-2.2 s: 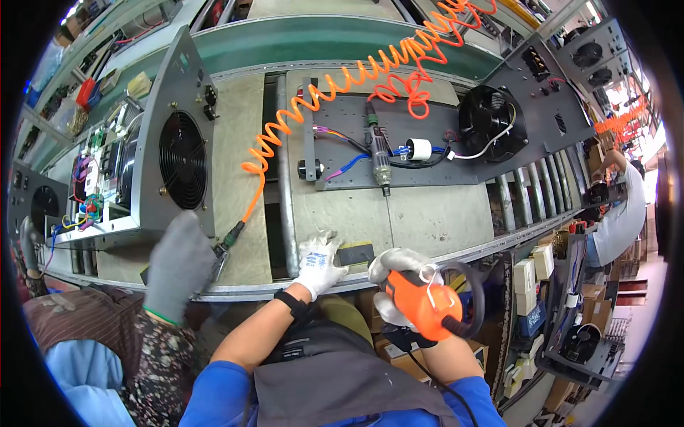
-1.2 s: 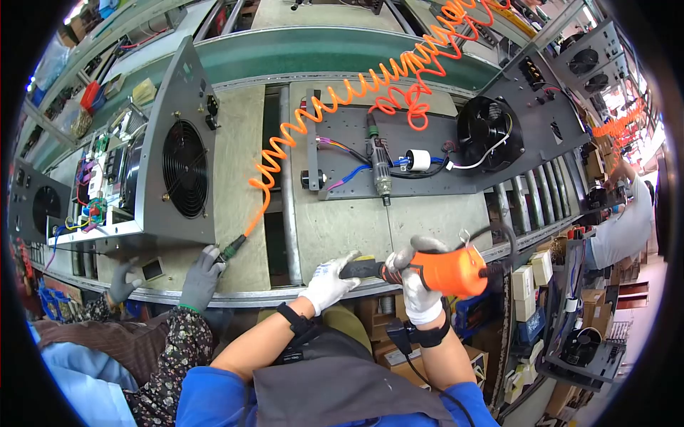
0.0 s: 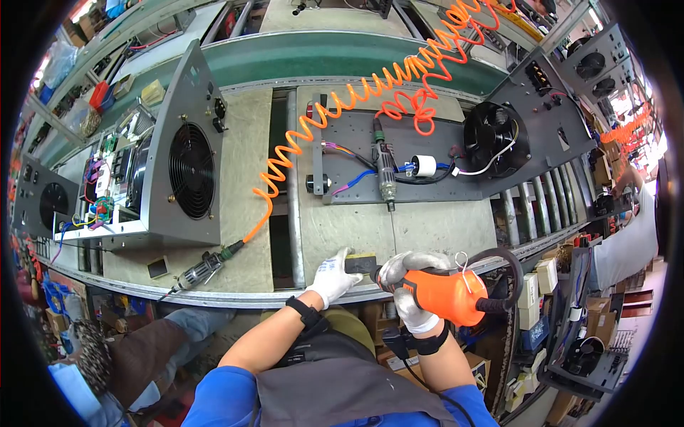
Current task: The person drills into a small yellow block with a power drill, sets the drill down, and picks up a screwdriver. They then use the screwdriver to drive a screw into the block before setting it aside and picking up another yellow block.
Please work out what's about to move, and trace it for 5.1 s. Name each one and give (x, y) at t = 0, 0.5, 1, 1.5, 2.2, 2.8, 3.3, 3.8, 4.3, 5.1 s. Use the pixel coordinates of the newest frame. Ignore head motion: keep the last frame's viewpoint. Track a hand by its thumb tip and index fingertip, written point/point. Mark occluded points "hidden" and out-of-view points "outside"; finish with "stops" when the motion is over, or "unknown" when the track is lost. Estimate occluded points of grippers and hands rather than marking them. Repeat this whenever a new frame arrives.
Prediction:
orange and black power drill: (438, 294) (436, 276) (459, 294) (553, 340) (529, 350) (455, 329) (441, 311) (467, 319) (451, 309) (488, 332)
small yellow block with black face: (360, 264) (360, 264) (386, 258) (351, 257) (350, 231) (355, 278) (364, 278) (350, 273) (352, 273) (369, 276)
left hand: (360, 277)/(349, 252) (362, 276)/(351, 253) (380, 271)/(376, 241) (345, 267)/(341, 241) (348, 249)/(336, 219) (351, 292)/(350, 264) (359, 293)/(360, 264) (343, 286)/(340, 258) (346, 287)/(343, 258) (362, 292)/(360, 262)
right hand: (386, 289)/(405, 261) (397, 277)/(409, 249) (418, 295)/(443, 256) (543, 358)/(555, 298) (521, 360)/(534, 314) (413, 323)/(439, 297) (398, 303)/(421, 282) (425, 304)/(455, 281) (411, 297)/(434, 275) (451, 325)/(470, 297)

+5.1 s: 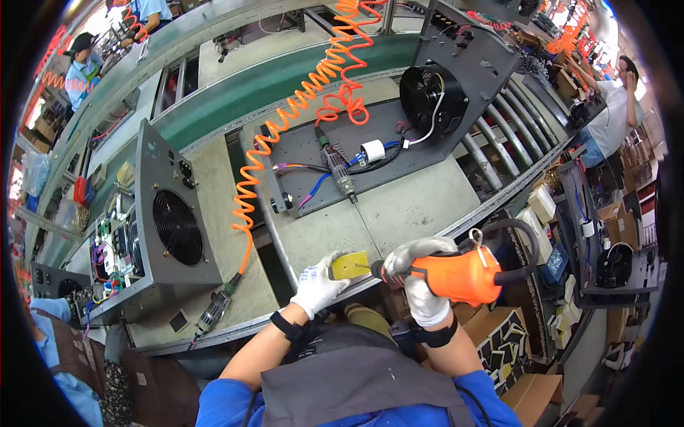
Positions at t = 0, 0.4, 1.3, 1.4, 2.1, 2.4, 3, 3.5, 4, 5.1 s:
orange and black power drill: (447, 276) (541, 311) (543, 360) (543, 373) (489, 403) (492, 399) (517, 376) (526, 328) (469, 291) (376, 260)
small yellow block with black face: (351, 266) (331, 267) (327, 236) (363, 234) (543, 289) (541, 288) (541, 288) hidden hidden hidden
small yellow block with black face: hidden hidden hidden hidden hidden hidden (504, 295) (392, 271) (347, 262) (332, 261)
left hand: (348, 282)/(338, 256) (314, 265)/(332, 277) (323, 249)/(312, 234) (366, 249)/(350, 232) (541, 294)/(544, 281) (520, 300)/(524, 289) (501, 299)/(502, 293) (392, 271)/(386, 263) (340, 281)/(339, 257) (326, 279)/(315, 247)
right hand: (400, 279)/(416, 249) (546, 327)/(557, 249) (543, 360)/(553, 340) (543, 374)/(552, 358) (491, 409)/(489, 398) (494, 405)/(493, 395) (521, 380)/(516, 372) (533, 332)/(533, 307) (461, 296)/(473, 253) (347, 272)/(372, 221)

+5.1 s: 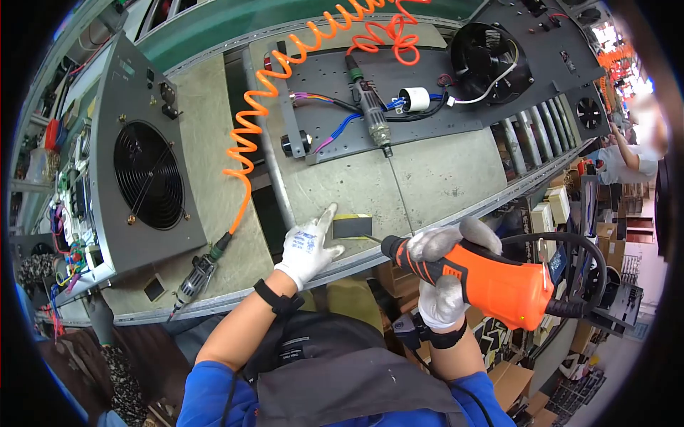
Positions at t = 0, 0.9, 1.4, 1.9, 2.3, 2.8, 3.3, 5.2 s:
orange and black power drill: (483, 280) (433, 286) (394, 286) (396, 250) (405, 256) (410, 282) (474, 270) (443, 252)
left hand: (342, 247)/(332, 205) (338, 242)/(332, 211) (338, 240)/(332, 210) (339, 243)/(332, 215) (347, 243)/(337, 208) (353, 242)/(347, 211) stops
right hand: (442, 293)/(472, 216) (370, 300)/(404, 227) (336, 297)/(361, 236) (346, 266)/(368, 213) (357, 285)/(376, 205) (354, 293)/(381, 230) (432, 297)/(476, 168) (392, 276)/(406, 213)

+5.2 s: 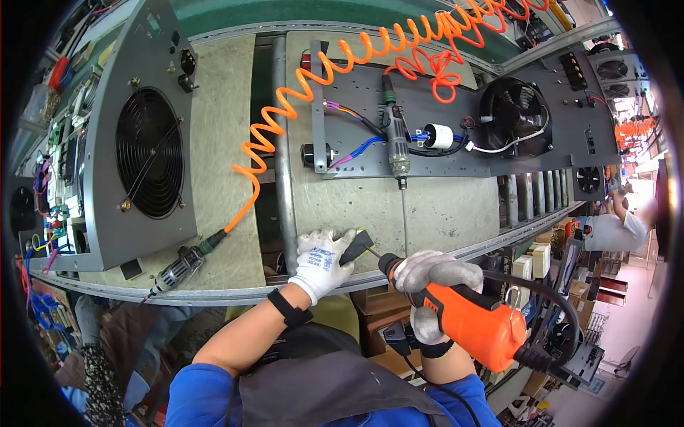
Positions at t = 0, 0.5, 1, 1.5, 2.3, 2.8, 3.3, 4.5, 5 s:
orange and black power drill: (464, 316) (457, 319) (478, 305) (539, 379) (461, 357) (448, 343) (458, 341) (483, 372) (539, 411)
small yellow block with black face: (356, 247) (356, 247) (356, 246) (364, 255) (359, 268) (358, 267) (360, 267) (380, 275) (378, 269)
left hand: (350, 265)/(352, 232) (348, 264)/(352, 232) (350, 264)/(346, 232) (345, 270)/(349, 258) (350, 283)/(346, 254) (350, 283)/(347, 254) (351, 282)/(349, 258) (371, 288)/(369, 267) (367, 287)/(363, 252)
right hand: (418, 330)/(436, 273) (406, 326)/(425, 276) (446, 312)/(467, 250) (541, 390)/(560, 337) (416, 344)/(457, 319) (399, 332)/(418, 316) (417, 342)/(437, 309) (443, 360)/(467, 346) (534, 424)/(567, 372)

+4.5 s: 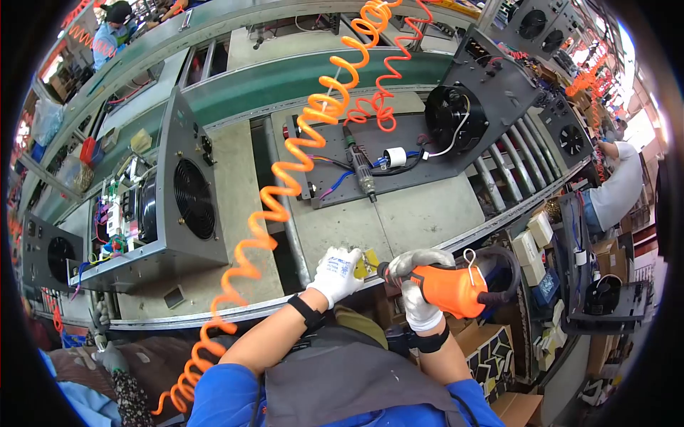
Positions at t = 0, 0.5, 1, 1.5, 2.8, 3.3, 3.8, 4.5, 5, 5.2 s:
orange and black power drill: (440, 287) (535, 316) (524, 294) (530, 315) (524, 350) (527, 347) (521, 359) (480, 301) (442, 266) (404, 252)
small yellow block with black face: (366, 264) (357, 253) (357, 260) (362, 262) (361, 257) (362, 259) (363, 263) (337, 256) stops
left hand: (361, 276)/(356, 259) (352, 269)/(342, 241) (353, 267)/(345, 255) (344, 253)/(367, 261) (343, 251)/(364, 254) (345, 252)/(366, 254) (346, 255)/(368, 259) (338, 264)/(323, 250) (328, 251)/(325, 247) (328, 258)/(324, 248)
right hand: (393, 278)/(408, 262) (531, 329)/(548, 267) (539, 296)/(528, 262) (528, 326)/(544, 259) (498, 370)/(534, 295) (505, 371)/(535, 296) (486, 385)/(522, 308) (461, 310)/(473, 259) (419, 271)/(434, 230) (377, 260)/(396, 217)

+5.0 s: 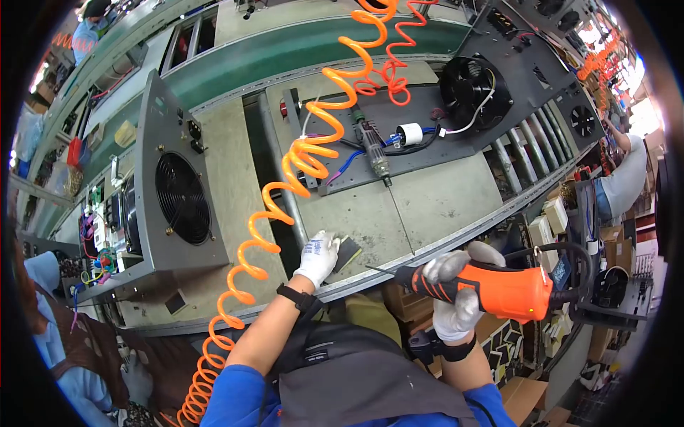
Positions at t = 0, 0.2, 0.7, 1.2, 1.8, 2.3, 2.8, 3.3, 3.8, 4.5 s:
orange and black power drill: (487, 289) (446, 274) (407, 271) (397, 272) (382, 278) (369, 272) (390, 256) (420, 275) (529, 393) hidden
small yellow block with black face: (345, 254) (346, 251) (346, 251) (346, 249) (346, 251) (341, 255) (345, 268) (351, 258) (393, 254) (397, 243)
left hand: (338, 244)/(335, 238) (339, 252)/(334, 240) (346, 264)/(336, 238) (347, 265)/(336, 238) (347, 263)/(337, 239) (339, 275)/(326, 251) (340, 283)/(332, 258) (361, 281)/(340, 241) (393, 279)/(388, 222) (393, 273)/(385, 211)
right hand: (464, 299)/(477, 241) (414, 285)/(433, 226) (374, 282)/(388, 228) (361, 289)/(381, 226) (335, 282)/(350, 248) (327, 268)/(333, 260) (355, 291)/(357, 263) (364, 287)/(392, 224) (473, 378)/(506, 367) unknown

